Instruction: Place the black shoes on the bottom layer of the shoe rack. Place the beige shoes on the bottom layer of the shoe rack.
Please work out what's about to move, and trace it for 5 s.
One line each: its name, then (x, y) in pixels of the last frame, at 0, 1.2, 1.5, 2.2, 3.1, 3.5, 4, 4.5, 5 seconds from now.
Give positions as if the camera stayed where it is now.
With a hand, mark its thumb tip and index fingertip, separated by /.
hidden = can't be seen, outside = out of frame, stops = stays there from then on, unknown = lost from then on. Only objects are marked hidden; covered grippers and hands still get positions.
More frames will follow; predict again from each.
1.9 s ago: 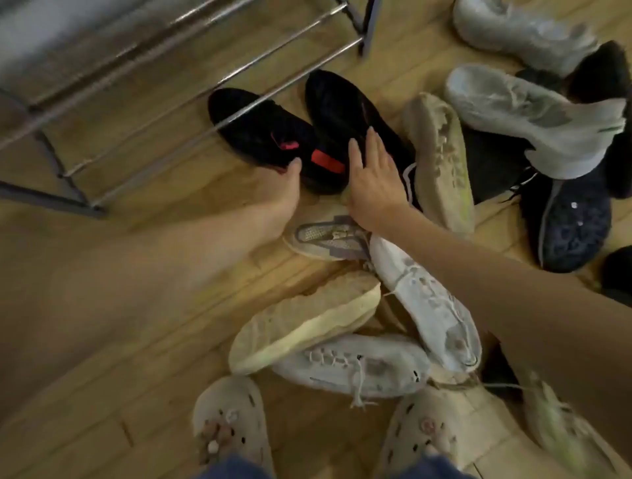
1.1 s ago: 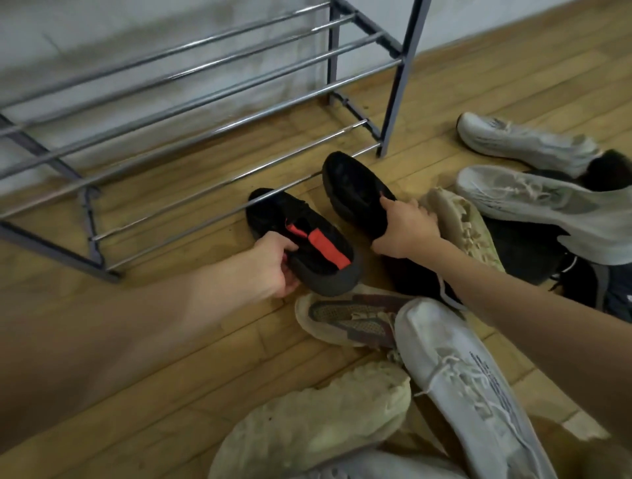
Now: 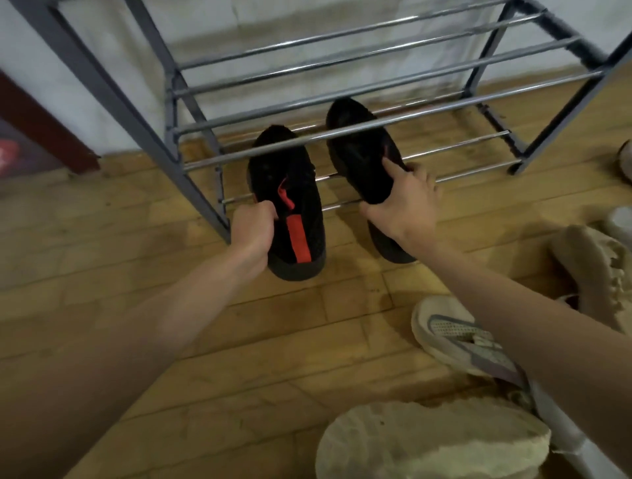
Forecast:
black shoe with red tab: (287, 202) (269, 193) (250, 182) (244, 184) stops
black shoe with red tab: (373, 178) (346, 175) (312, 147) (310, 165) stops
beige sneaker with grey trim: (433, 441) (433, 441) (433, 441) (433, 441) (433, 441) (433, 441) (467, 368) (577, 331) (621, 342)
beige sneaker with grey trim: (469, 341) (469, 341) (469, 341) (469, 341) (469, 341) (469, 341) (469, 341) (456, 334) (465, 275)
left hand: (276, 217)/(276, 215) (273, 230)/(276, 228) (250, 221)/(245, 222) (239, 229)/(243, 236) (443, 319)/(420, 289) (440, 327)/(419, 286) (345, 264)/(343, 267) (444, 340)/(427, 332) (445, 221)/(431, 237)
right hand: (362, 202)/(387, 157) (337, 224)/(372, 197) (296, 189)/(336, 169) (313, 219)/(334, 192) (571, 392)/(570, 352) (522, 411)/(545, 338) (491, 372)/(484, 367) (600, 319)/(578, 349) outside/(623, 362)

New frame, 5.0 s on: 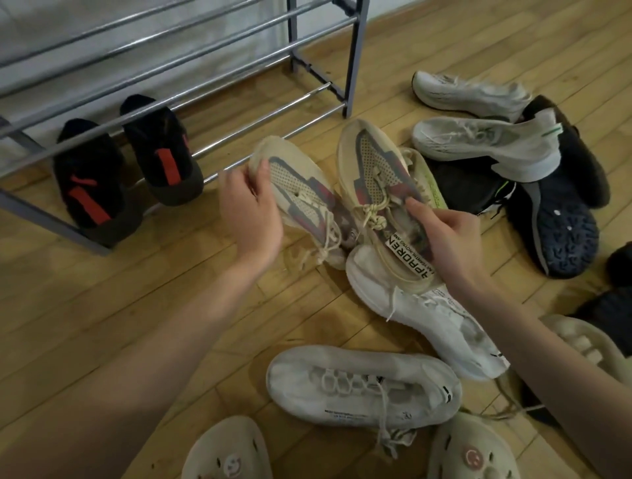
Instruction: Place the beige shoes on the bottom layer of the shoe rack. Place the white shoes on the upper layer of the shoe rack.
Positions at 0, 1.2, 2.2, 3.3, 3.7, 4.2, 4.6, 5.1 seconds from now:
beige sneaker with grey trim: (387, 205) (349, 224) (336, 201) (209, 198) (231, 121) (235, 120) (237, 127) (237, 127)
beige sneaker with grey trim: (304, 201) (275, 255) (302, 245) (320, 186) (315, 97) (309, 99) (315, 109) (315, 109)
left hand: (261, 159)/(264, 177) (298, 299)/(281, 277) (276, 230)/(274, 235) (215, 249)/(223, 240) (243, 146)/(245, 151) (249, 137)/(249, 143) (263, 210)/(265, 206) (299, 314)/(303, 309)
right hand: (405, 198)/(399, 220) (351, 252)/(360, 230) (353, 208)/(339, 215) (297, 221)/(330, 179) (294, 125)/(318, 94) (295, 124)/(312, 107) (335, 191)/(342, 158) (364, 356)/(359, 323)

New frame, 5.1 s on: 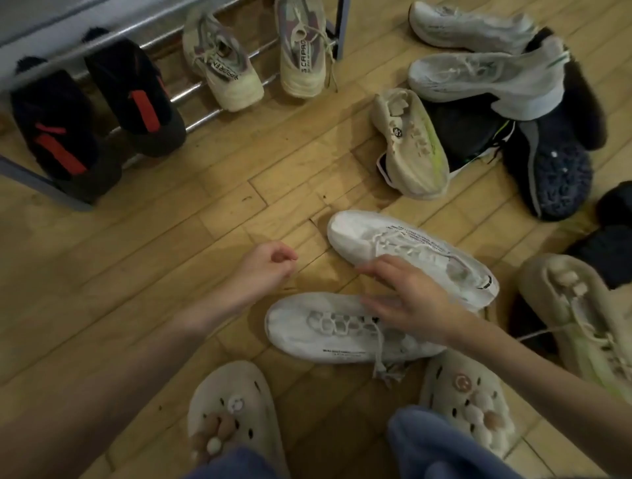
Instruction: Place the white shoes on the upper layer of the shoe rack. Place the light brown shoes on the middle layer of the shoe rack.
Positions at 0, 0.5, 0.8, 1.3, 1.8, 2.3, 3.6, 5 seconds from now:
white shoe with black lettering: (351, 328) (347, 301) (339, 250) (327, 223) (260, 104) outside outside outside
white shoe with black lettering: (415, 257) (415, 257) (415, 257) (416, 255) (379, 154) outside stops
light brown shoe with lime accent: (410, 142) (410, 142) (410, 142) (410, 142) (410, 142) (410, 142) (407, 135) (459, 197)
left hand: (296, 264)/(299, 259) (281, 236)/(275, 234) (325, 271)/(316, 260) (327, 295)/(317, 254) (268, 210)/(247, 152) outside (292, 117)/(275, 74) (399, 174)/(398, 173)
right hand: (361, 301)/(356, 270) (351, 277)/(374, 290) (358, 238)/(373, 264) (402, 288)/(418, 224) (368, 171)/(389, 139) outside (394, 139)/(428, 114) (581, 236)/(529, 227)

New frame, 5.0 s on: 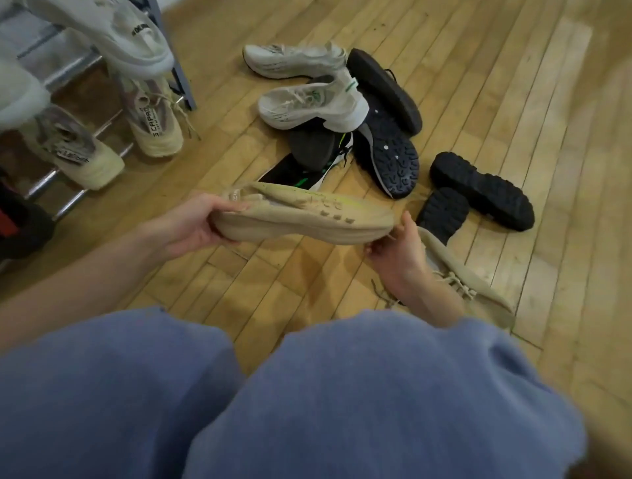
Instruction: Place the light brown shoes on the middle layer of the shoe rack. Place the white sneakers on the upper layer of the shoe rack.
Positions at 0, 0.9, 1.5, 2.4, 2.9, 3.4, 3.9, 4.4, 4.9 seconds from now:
light brown shoe with lime accent: (304, 213) (241, 171) outside outside outside outside stops
light brown shoe with lime accent: (462, 281) (425, 241) (115, 29) outside outside outside stops
white sneaker with green heel stripe: (314, 105) (314, 105) (314, 105) (314, 105) (314, 105) (314, 105) (314, 105) (314, 105) (295, 110)
left hand: (250, 211)/(253, 208) (176, 182)/(191, 174) outside outside outside (0, 272)/(6, 266) (170, 170)/(178, 170) (244, 154)/(251, 152) (277, 121)/(274, 154)
right hand: (400, 213)/(369, 216) (377, 223)/(353, 220) (125, 121)/(126, 132) outside outside (158, 215)/(168, 200) (304, 206)/(307, 202) (332, 86)/(372, 87) (334, 116)/(337, 125)

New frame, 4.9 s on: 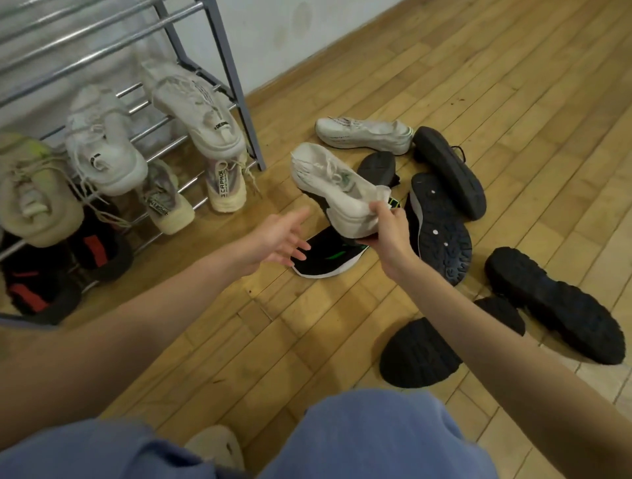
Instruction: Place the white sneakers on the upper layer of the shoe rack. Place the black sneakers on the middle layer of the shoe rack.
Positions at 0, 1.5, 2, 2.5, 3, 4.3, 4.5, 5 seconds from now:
white sneaker with green heel stripe: (341, 190) (305, 179) (285, 211) (255, 200) (155, 100) (26, 43) stops
white sneaker with green heel stripe: (364, 134) (354, 129) (346, 210) (342, 212) (272, 87) (150, 10) stops
left hand: (310, 211)/(307, 235) (295, 206)/(291, 198) (269, 245)/(268, 236) (228, 247)/(224, 233) (100, 143)/(108, 130) outside (110, 150)/(106, 130) (247, 248)/(253, 241)
right hand: (372, 206)/(376, 212) (366, 119)/(366, 117) (357, 229)/(364, 227) (342, 256)/(372, 222) (257, 143)/(310, 100) (192, 105)/(204, 46) (276, 172)/(289, 129) (325, 254)/(363, 244)

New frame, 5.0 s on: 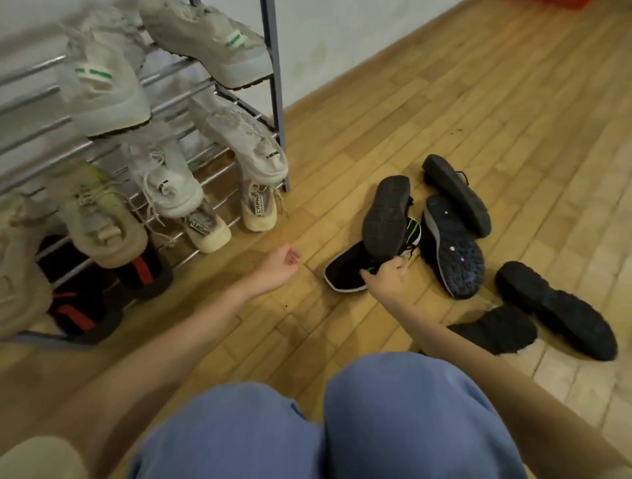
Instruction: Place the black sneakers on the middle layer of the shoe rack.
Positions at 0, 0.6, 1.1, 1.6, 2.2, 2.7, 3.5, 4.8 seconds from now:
black sneaker with orange and blue markings: (387, 217) (391, 217) (348, 218) (313, 236) (361, 261) (352, 262) (367, 286) (392, 286)
black sneaker with green stripes: (452, 247) (452, 247) (452, 247) (452, 247) (455, 240) (476, 266) (445, 278) (445, 278)
black sneaker with grey trim and chunky sole: (489, 333) (489, 333) (489, 333) (489, 333) (489, 333) (489, 333) (475, 347) (467, 347)
left hand: (295, 266)/(300, 258) (325, 273)/(326, 266) (337, 257)/(318, 214) (299, 235)/(303, 235) (345, 250)/(347, 258) (339, 253)/(339, 257) (353, 273)/(353, 275) (374, 274)/(380, 281)
right hand: (361, 270)/(392, 260) (388, 239)/(395, 248) (373, 183)/(365, 197) (375, 252)/(373, 263) (455, 278)/(473, 265) (490, 297)/(478, 292) (459, 376)/(446, 325) (526, 313)/(530, 312)

